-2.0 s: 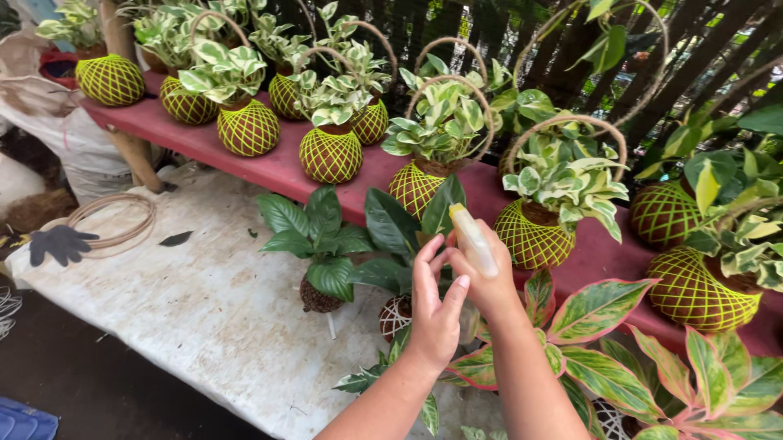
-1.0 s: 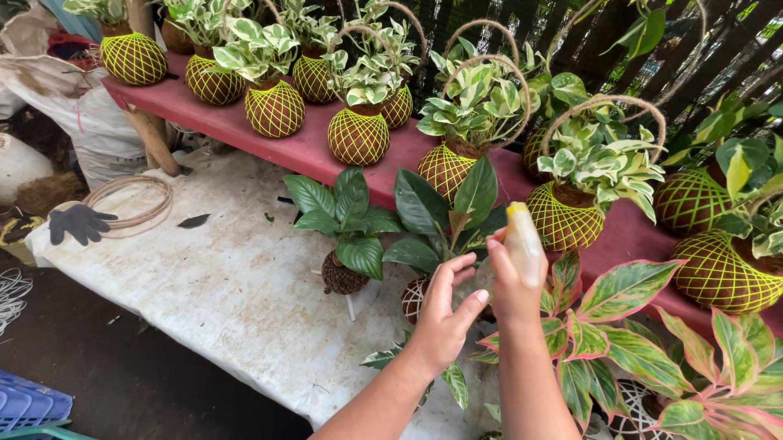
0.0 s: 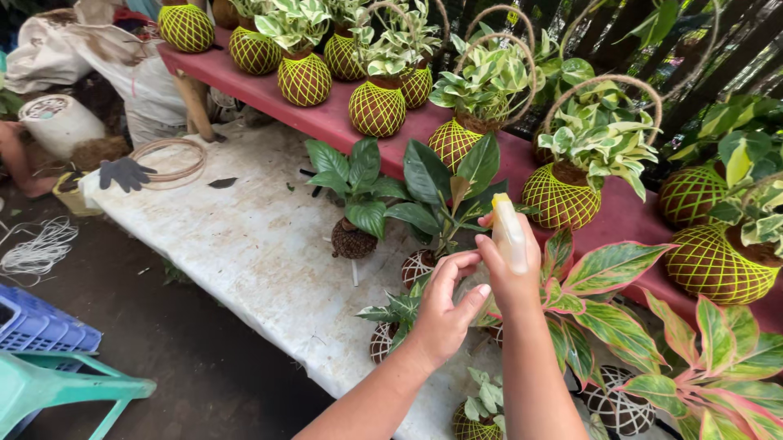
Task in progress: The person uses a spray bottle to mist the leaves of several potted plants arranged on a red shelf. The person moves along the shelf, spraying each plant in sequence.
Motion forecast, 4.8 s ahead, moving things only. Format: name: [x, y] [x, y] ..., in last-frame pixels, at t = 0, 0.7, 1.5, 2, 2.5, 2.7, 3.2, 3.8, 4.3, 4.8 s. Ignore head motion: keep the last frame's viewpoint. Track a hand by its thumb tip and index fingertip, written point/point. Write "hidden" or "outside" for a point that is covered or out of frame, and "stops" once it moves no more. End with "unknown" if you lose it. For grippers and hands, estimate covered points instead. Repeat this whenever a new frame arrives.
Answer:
clear spray bottle with yellow nozzle: [502, 249] [486, 233] [467, 205] [442, 201] [440, 161] [440, 158] [449, 139] [458, 130] [476, 137] [485, 137]
left hand: [486, 291]/[479, 258] [464, 273]/[463, 245] [425, 230]/[436, 204] [408, 216]/[418, 196] [396, 186]/[405, 164] [396, 185]/[406, 166] [416, 176]/[423, 154] [435, 165]/[434, 140] [453, 172]/[450, 143] [461, 169]/[457, 139]
right hand: [480, 241]/[488, 223] [468, 220]/[475, 209] [464, 193]/[475, 188] [438, 191]/[447, 186] [442, 150]/[450, 147] [438, 148]/[446, 142] [445, 133]/[452, 128] [450, 125]/[459, 122] [472, 130]/[486, 116] [484, 125]/[499, 115]

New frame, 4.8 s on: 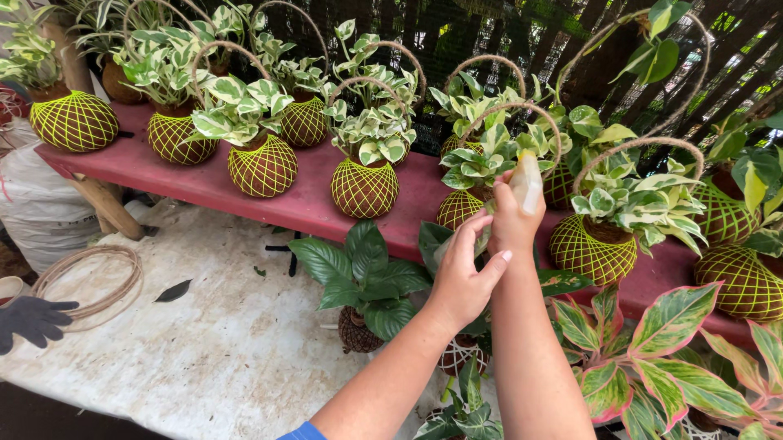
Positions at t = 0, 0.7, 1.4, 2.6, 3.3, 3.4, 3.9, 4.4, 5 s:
clear spray bottle with yellow nozzle: [514, 203] [489, 203] [470, 210] [506, 214] [492, 233] [494, 241] [508, 268] [537, 281] [490, 284]
left hand: [507, 255]/[490, 217] [490, 258]/[469, 219] [471, 262]/[450, 228] [496, 268]/[478, 230] [486, 278]/[468, 243] [488, 284]/[470, 250] [494, 304]/[481, 272] [515, 314]/[504, 282] [477, 317]/[462, 289]
right hand: [500, 183]/[512, 168] [472, 189]/[478, 175] [453, 202]/[456, 191] [491, 194]/[501, 180] [473, 222]/[483, 207] [475, 230]/[482, 218] [489, 254]/[494, 243] [520, 258]/[526, 251] [466, 278]/[476, 256]

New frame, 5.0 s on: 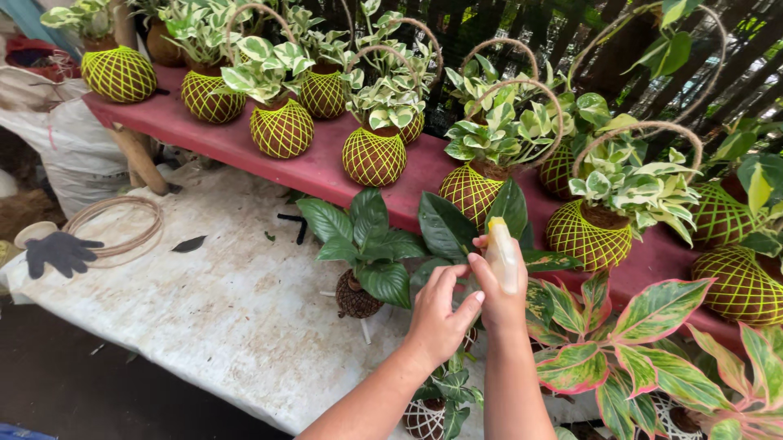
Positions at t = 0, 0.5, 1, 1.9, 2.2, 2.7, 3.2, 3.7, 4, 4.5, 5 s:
clear spray bottle with yellow nozzle: [497, 266] [473, 262] [396, 238] [342, 194] [343, 201] [340, 206] [339, 203] [386, 208] [391, 210] [394, 211] [400, 211]
left hand: [481, 296]/[469, 269] [450, 284]/[445, 261] [371, 256]/[373, 240] [311, 221]/[321, 194] [307, 226]/[320, 200] [304, 230]/[317, 205] [314, 228]/[321, 200] [360, 235]/[361, 203] [369, 236]/[367, 205] [379, 238]/[372, 212] [384, 237]/[379, 213]
right hand: [474, 259]/[486, 239] [453, 250]/[464, 236] [379, 226]/[385, 217] [339, 179]/[348, 165] [340, 190]/[350, 179] [335, 193]/[347, 179] [331, 189]/[338, 181] [379, 197]/[394, 182] [383, 197]/[394, 184] [382, 201]/[392, 191] [387, 204]/[398, 190]

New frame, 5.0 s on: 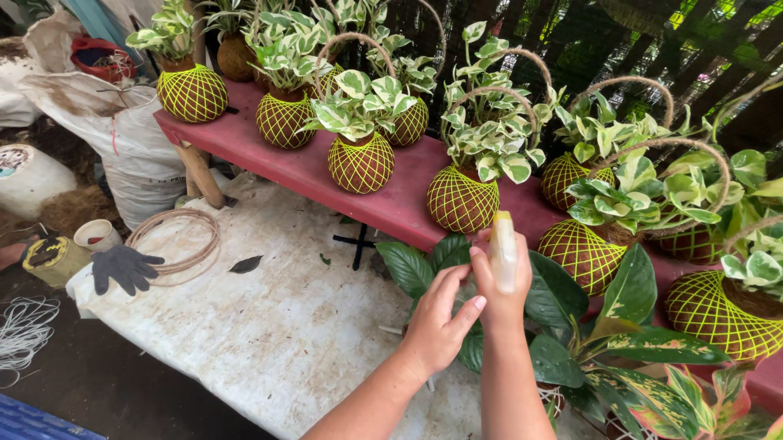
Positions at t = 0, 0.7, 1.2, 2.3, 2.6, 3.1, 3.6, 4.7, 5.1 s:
clear spray bottle with yellow nozzle: [497, 265] [497, 273] [493, 266] [521, 236] [526, 237] [536, 242] [520, 235] [503, 233] [494, 236]
variegated pothos moss ball with yellow netting and rope handle: [472, 172] [472, 172] [472, 172] [472, 172] [486, 190] [481, 192] [436, 214] [419, 213] [421, 215]
left hand: [482, 300]/[472, 266] [488, 314]/[470, 271] [481, 307]/[466, 267] [466, 232]/[458, 212] [488, 228]/[447, 182] [501, 207]/[466, 184] [444, 221]/[434, 209] [418, 221]/[417, 200] [419, 226]/[415, 205]
right hand: [477, 253]/[491, 237] [478, 255]/[489, 244] [472, 252]/[486, 235] [523, 205]/[531, 191] [523, 212]/[529, 197] [534, 218]/[549, 196] [514, 214]/[521, 195] [501, 211]/[510, 202] [491, 216]/[503, 202]

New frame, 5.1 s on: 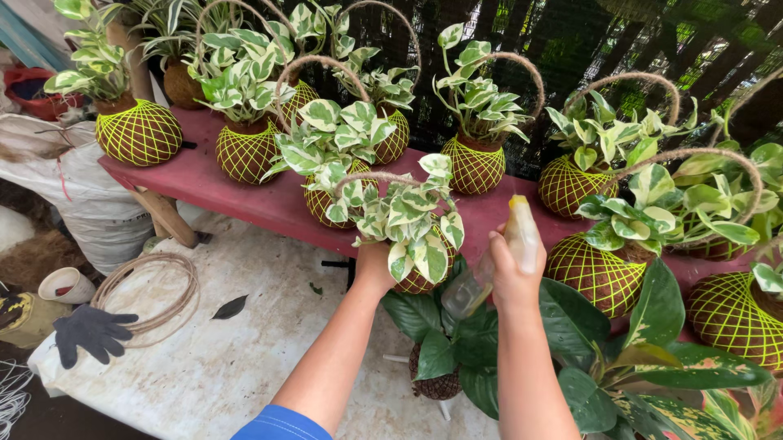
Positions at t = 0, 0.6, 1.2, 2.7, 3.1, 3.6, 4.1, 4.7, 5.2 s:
clear spray bottle with yellow nozzle: [499, 254] [513, 233] [508, 220] [574, 273] [567, 276] [516, 283] [491, 289] [484, 320] [491, 344]
variegated pothos moss ball with yellow netting and rope handle: [415, 235] [410, 234] [410, 235] [474, 213] [472, 212] [454, 200] stops
left hand: [414, 246]/[406, 224] [413, 247]/[404, 225] [412, 249]/[405, 231] [490, 223]/[448, 197] [495, 226]/[441, 188] [481, 231]/[433, 189] [455, 306]/[435, 273] [448, 356]/[431, 320] [456, 395]/[440, 355]
right hand: [493, 234]/[504, 216] [501, 211]/[508, 196] [492, 207]/[502, 185] [577, 249]/[613, 230] [565, 254]/[599, 226] [498, 267]/[507, 257] [475, 269]/[485, 262] [467, 307]/[476, 289] [473, 325]/[482, 317]

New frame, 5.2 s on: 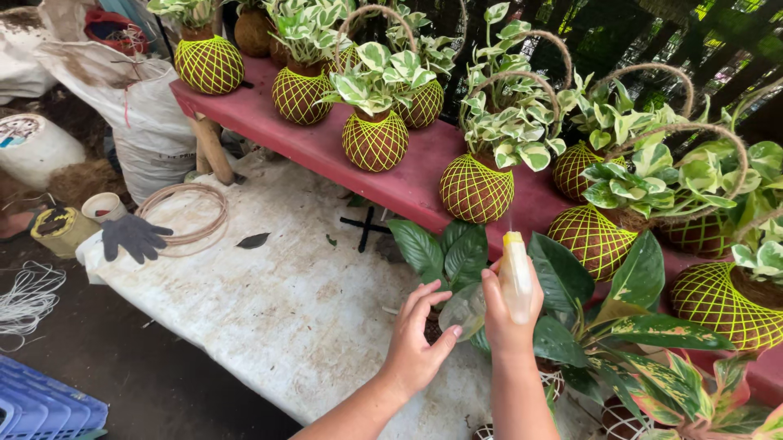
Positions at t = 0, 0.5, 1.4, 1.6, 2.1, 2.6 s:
clear spray bottle with yellow nozzle: [497, 288] [511, 289] [478, 291] [476, 302] [456, 307] [457, 299]
left hand: [458, 331]/[449, 295] [454, 339]/[443, 303] [438, 355]/[425, 319] [433, 358]/[424, 322] [402, 368]/[399, 329] [391, 368]/[390, 332]
right hand: [484, 268]/[493, 263] [507, 273]/[525, 251] [472, 275]/[484, 257] [472, 280]/[483, 268] [449, 294]/[469, 275] [455, 276]/[465, 260]

